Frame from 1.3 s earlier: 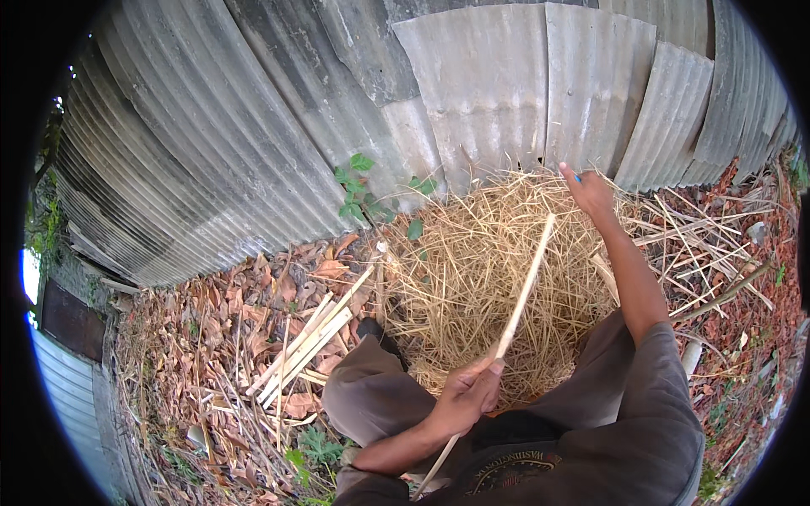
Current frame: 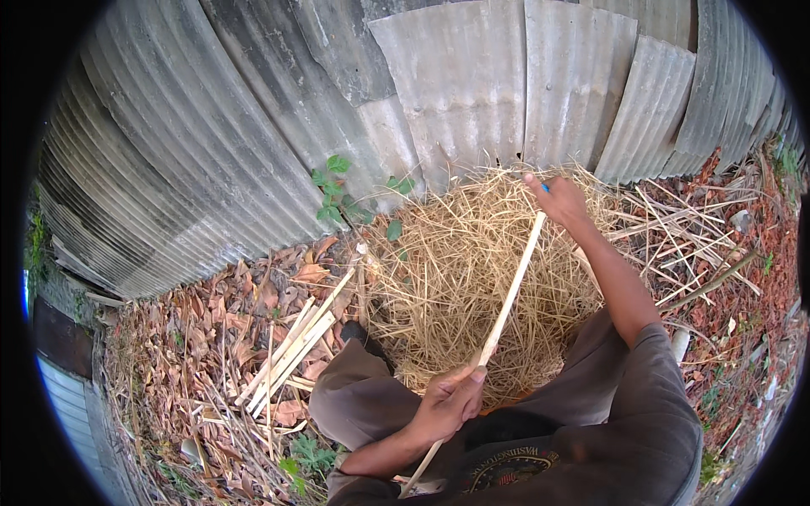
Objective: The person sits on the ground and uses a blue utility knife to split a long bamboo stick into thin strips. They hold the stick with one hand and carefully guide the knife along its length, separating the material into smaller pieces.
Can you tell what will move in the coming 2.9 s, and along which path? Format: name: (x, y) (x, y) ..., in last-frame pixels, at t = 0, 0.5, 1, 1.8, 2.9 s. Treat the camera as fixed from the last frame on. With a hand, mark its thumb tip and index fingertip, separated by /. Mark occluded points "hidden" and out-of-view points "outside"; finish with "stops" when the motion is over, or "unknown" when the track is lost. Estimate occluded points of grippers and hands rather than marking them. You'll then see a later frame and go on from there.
long bamboo stick: (487, 353) (463, 339) (462, 350) (455, 349) (497, 358)
blue utility knife: (545, 188) (506, 252) (493, 294) (486, 236) (522, 269)
left hand: (479, 373)/(492, 347) (457, 342)/(480, 327) (459, 345)/(476, 332) (456, 337)/(472, 326) (502, 358)/(507, 338)
right hand: (522, 182)/(551, 211) (485, 275)/(523, 265) (476, 318)/(513, 295) (473, 246)/(507, 235) (508, 295)/(542, 269)

